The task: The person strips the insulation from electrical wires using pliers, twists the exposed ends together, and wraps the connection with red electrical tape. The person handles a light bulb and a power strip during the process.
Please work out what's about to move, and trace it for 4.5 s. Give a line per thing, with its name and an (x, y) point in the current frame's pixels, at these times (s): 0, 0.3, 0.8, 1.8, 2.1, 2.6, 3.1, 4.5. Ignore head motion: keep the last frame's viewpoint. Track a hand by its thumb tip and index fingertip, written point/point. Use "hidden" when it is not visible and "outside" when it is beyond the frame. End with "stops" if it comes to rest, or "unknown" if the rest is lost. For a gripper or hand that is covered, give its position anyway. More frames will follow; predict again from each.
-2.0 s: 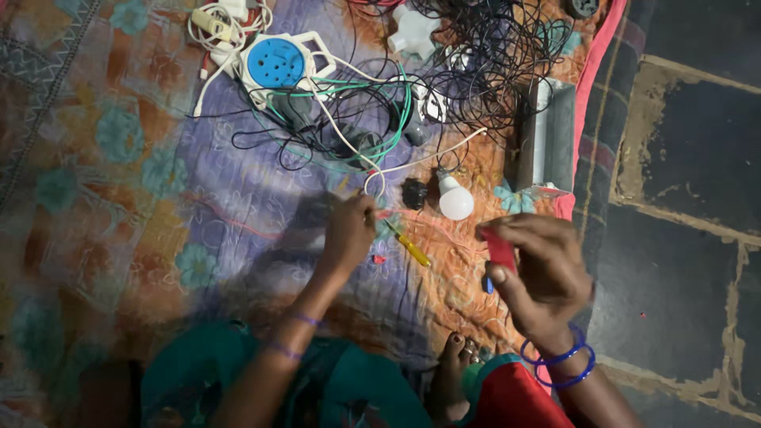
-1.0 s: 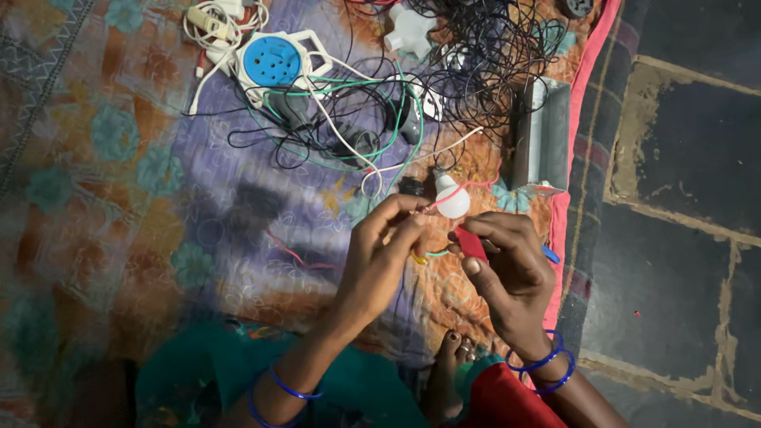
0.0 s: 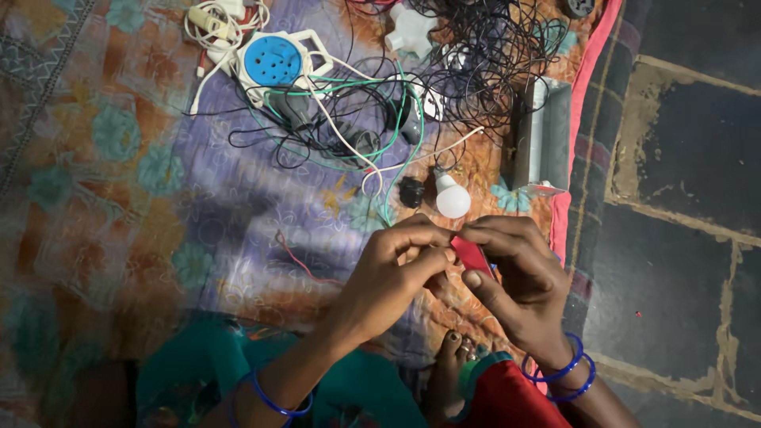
red electrical tape roll: (471, 256) (472, 261) (470, 259) (460, 272) (474, 296) (466, 227) (461, 254) (453, 226)
spliced red wire: (452, 241) (460, 244) (468, 247) (465, 243) (480, 270) (475, 262) (472, 268) (470, 270)
left hand: (449, 252)/(455, 258) (457, 247)/(467, 259) (456, 248)/(470, 249) (458, 250)/(455, 246) (475, 272)/(459, 222) (468, 266)/(455, 240) (460, 289)/(474, 226) (458, 277)/(479, 215)
right hand: (466, 272)/(468, 234) (465, 274)/(468, 233) (471, 272)/(489, 233) (500, 246)/(505, 243) (483, 232)/(467, 261) (496, 239)/(472, 218) (494, 241)/(490, 239) (478, 273)/(498, 263)

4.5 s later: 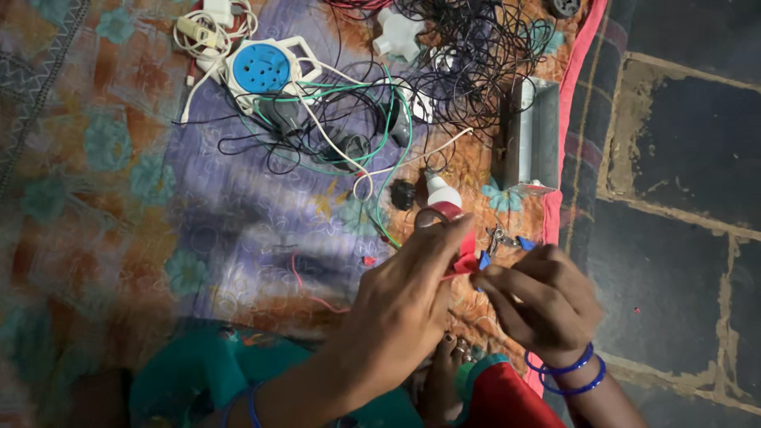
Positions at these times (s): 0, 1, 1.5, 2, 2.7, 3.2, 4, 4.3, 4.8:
red electrical tape roll: (445, 228) (468, 212) (477, 244) (480, 221) (476, 225) (474, 226) (497, 293) (463, 282) (460, 290)
spliced red wire: (464, 272) (470, 264) (472, 284) (468, 256) (458, 264) (452, 259) (478, 263) (466, 256) (468, 261)
left hand: (452, 279)/(470, 217) (462, 275)/(486, 238) (462, 294)/(478, 260) (458, 271)/(457, 244) (460, 272)/(448, 255) (445, 258)/(449, 255) (457, 288)/(474, 257) (442, 269)/(463, 244) (446, 274)/(464, 248)
right hand: (474, 275)/(493, 265) (476, 269)/(489, 259) (517, 251)/(481, 232) (496, 235)/(490, 227) (475, 250)/(483, 241) (469, 265)/(484, 251) (474, 288)/(491, 281) (506, 281)/(499, 267) (482, 272)/(492, 252)

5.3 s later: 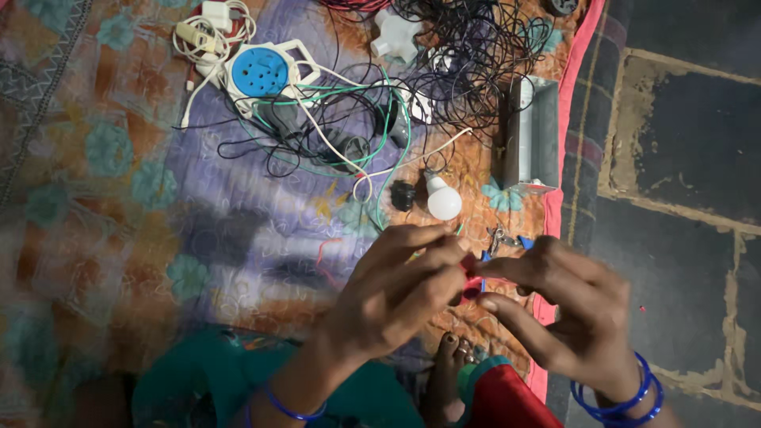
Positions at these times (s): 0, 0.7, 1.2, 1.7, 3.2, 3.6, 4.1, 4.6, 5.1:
red electrical tape roll: (468, 283) (463, 245) (478, 242) (489, 314) (453, 221) (454, 201) (456, 192) (441, 190) (423, 207)
spliced red wire: (470, 271) (469, 287) (483, 280) (472, 271) (476, 228) (471, 215) (467, 214) (464, 199) (449, 202)
left hand: (459, 288)/(458, 273) (444, 252)/(433, 255) (450, 308)/(468, 264) (439, 348)/(450, 333) (468, 259)/(477, 191) (468, 232)/(476, 178) (457, 229)/(477, 168) (445, 216)/(464, 161) (439, 205)/(441, 192)
right hand: (483, 290)/(488, 262) (479, 295)/(488, 280) (490, 286)/(501, 278) (494, 279)/(484, 259) (488, 231)/(497, 216) (474, 226)/(490, 203) (480, 218)/(478, 198) (471, 213)/(473, 199) (465, 202)/(469, 190)

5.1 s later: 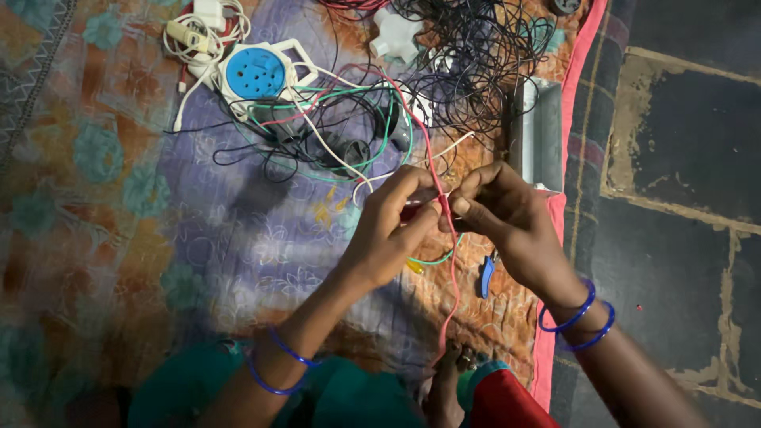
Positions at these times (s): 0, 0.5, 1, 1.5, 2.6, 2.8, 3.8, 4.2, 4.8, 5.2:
red electrical tape roll: (419, 209) (426, 213) (424, 216) (380, 235) (387, 243) (386, 235) (368, 230) (374, 238) (384, 244) (366, 222)
spliced red wire: (445, 204) (449, 203) (451, 210) (406, 213) (379, 221) (380, 216) (369, 209) (376, 218) (383, 231) (380, 234)
yellow tester screwdriver: (411, 264) (411, 264) (411, 264) (411, 264) (411, 264) (427, 277) (459, 236) (416, 250) (421, 256) (409, 251)
left hand: (436, 207)/(437, 194) (437, 212)/(443, 195) (436, 224)/(440, 201) (402, 239)/(400, 219) (402, 261)/(403, 219) (396, 255)/(401, 211) (387, 250)/(382, 201) (392, 254)/(389, 207) (397, 258)/(396, 217) (389, 257)/(398, 220)
right hand: (461, 204)/(465, 192) (456, 218)/(453, 212) (461, 219)/(452, 222) (418, 215)/(418, 224) (470, 198)/(481, 188) (440, 278)/(441, 261) (463, 259)/(457, 220) (445, 284)/(429, 245) (450, 287)/(431, 253) (430, 284)/(416, 248)

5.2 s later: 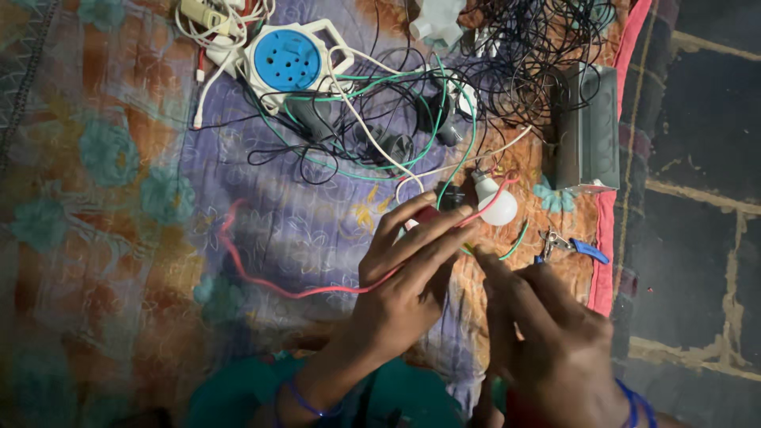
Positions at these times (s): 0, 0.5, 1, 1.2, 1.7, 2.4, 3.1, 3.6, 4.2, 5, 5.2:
red electrical tape roll: (426, 221) (444, 244) (438, 243) (439, 244) (429, 229) (440, 247) (449, 259) (423, 233) (448, 262) (423, 235) (430, 237)
spliced red wire: (442, 234) (441, 228) (438, 217) (440, 222) (439, 245) (443, 223) (450, 240) (441, 240) (451, 247) (426, 210) (434, 214)
yellow tester screwdriver: (473, 251) (487, 218) (475, 251) (473, 252) (478, 258) (486, 267) (475, 273) (454, 259) (493, 284) (511, 273) (513, 277)
left hand: (448, 257)/(471, 222) (460, 258)/(461, 213) (458, 260)/(456, 210) (460, 256)/(462, 216) (458, 272)/(473, 225) (461, 272)/(464, 211) (469, 274)/(471, 222) (449, 266)/(463, 217) (463, 271)/(473, 221) (449, 256)/(437, 185) (452, 259)/(447, 189)
right hand: (497, 286)/(486, 251) (507, 258)/(498, 227) (505, 288)/(488, 250) (507, 290)/(489, 251) (474, 280)/(464, 259) (531, 301)/(516, 267) (509, 321)/(494, 273) (483, 296)/(469, 266) (488, 277)/(481, 249) (548, 278)/(541, 255) (517, 287)/(516, 258)

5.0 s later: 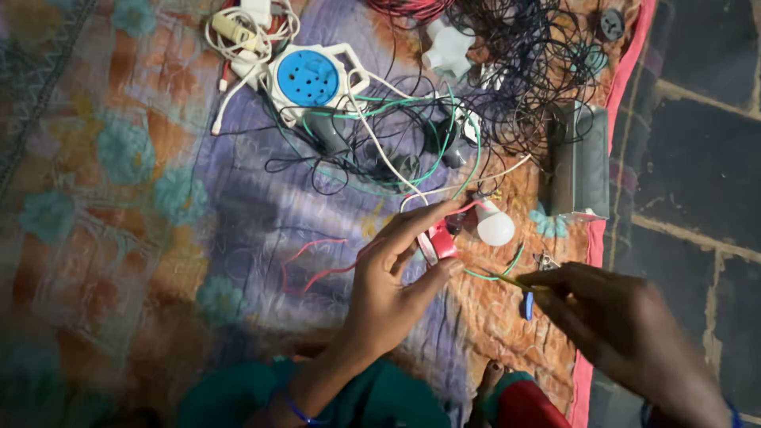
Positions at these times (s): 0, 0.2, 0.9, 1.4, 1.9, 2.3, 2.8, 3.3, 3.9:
red electrical tape roll: (436, 244) (443, 245) (457, 256) (459, 264) (445, 251) (444, 251) (460, 278) (419, 248) (371, 212)
spliced red wire: (438, 222) (444, 226) (458, 252) (459, 244) (448, 235) (456, 245) (630, 104) (489, 56) (451, 234)
yellow tester screwdriver: (516, 282) (522, 281) (524, 250) (525, 228) (475, 278) stops
left hand: (457, 266)/(450, 200) (459, 270)/(459, 204) (468, 275)/(475, 223) (481, 287)/(473, 199) (460, 274)/(459, 202) (460, 277)/(460, 206) (455, 285)/(485, 228) (410, 246)/(406, 200) (429, 231)/(428, 205)
right hand: (545, 294)/(538, 272) (518, 299)/(518, 271) (474, 284)/(477, 265) (514, 229)/(515, 213) (500, 263)/(501, 239) (467, 253)/(461, 228) (544, 196)/(543, 184) (550, 178)/(541, 175) (465, 253)/(467, 248)

